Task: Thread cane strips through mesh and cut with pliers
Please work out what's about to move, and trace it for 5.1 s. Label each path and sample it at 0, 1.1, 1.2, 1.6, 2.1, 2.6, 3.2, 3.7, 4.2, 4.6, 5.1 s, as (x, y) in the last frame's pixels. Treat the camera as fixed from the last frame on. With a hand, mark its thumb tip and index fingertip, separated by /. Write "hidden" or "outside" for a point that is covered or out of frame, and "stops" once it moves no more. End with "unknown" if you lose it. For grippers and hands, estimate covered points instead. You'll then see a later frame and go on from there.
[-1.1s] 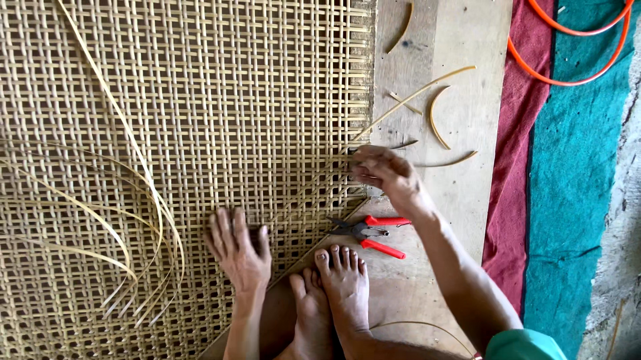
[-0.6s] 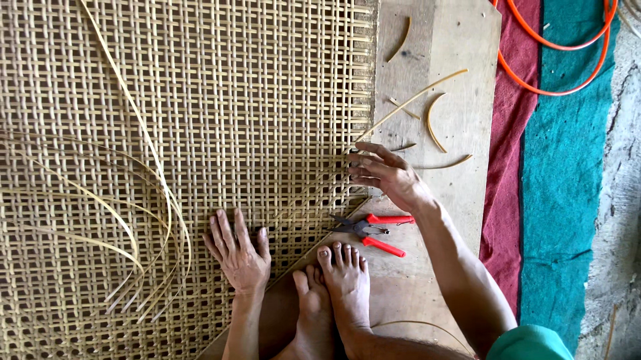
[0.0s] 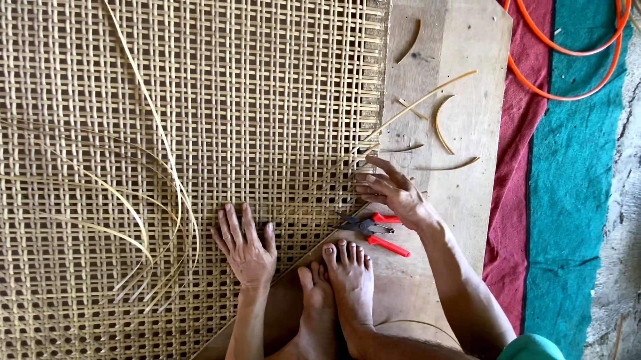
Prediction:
red-handled pliers: (373, 229) (421, 151) (416, 145) (395, 146) (394, 213) (385, 232) stops
short curved cane strip end: (421, 99) (421, 99) (421, 99) (403, 105) (454, 84) stops
left hand: (270, 223)/(247, 204) (306, 272)/(288, 250) (294, 271)/(269, 247) stops
right hand: (370, 178)/(367, 159) (415, 160)/(420, 148) (408, 155)/(413, 139) (383, 155)/(392, 138) (384, 221)/(386, 194) (375, 119)/(364, 111) (365, 90)/(359, 77) (366, 60)/(362, 56) (353, 112)/(352, 70) (334, 112)/(352, 67) (331, 112)/(353, 67)

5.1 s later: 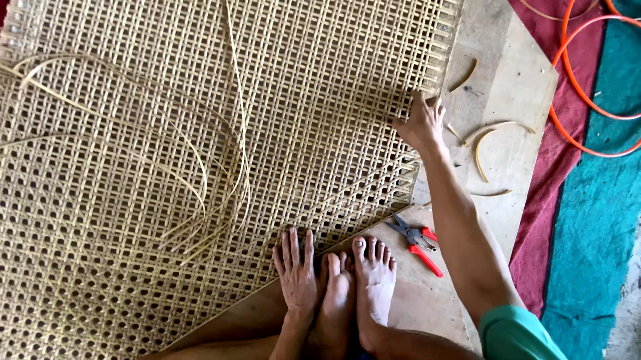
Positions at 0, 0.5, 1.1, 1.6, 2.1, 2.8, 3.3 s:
long cane strip: (243, 118) (243, 118) (243, 118) (243, 118) (243, 118) (236, 133) (316, 170)
left hand: (323, 258)/(309, 233) (324, 256)/(309, 231) (324, 255)/(308, 231) (379, 339)/(389, 338) unknown
right hand: (389, 124)/(416, 90) (398, 138)/(379, 135) (396, 137)/(375, 134) (342, 182)/(335, 173) (298, 252)/(292, 235) (231, 240)/(238, 238) (449, 126)/(438, 128)

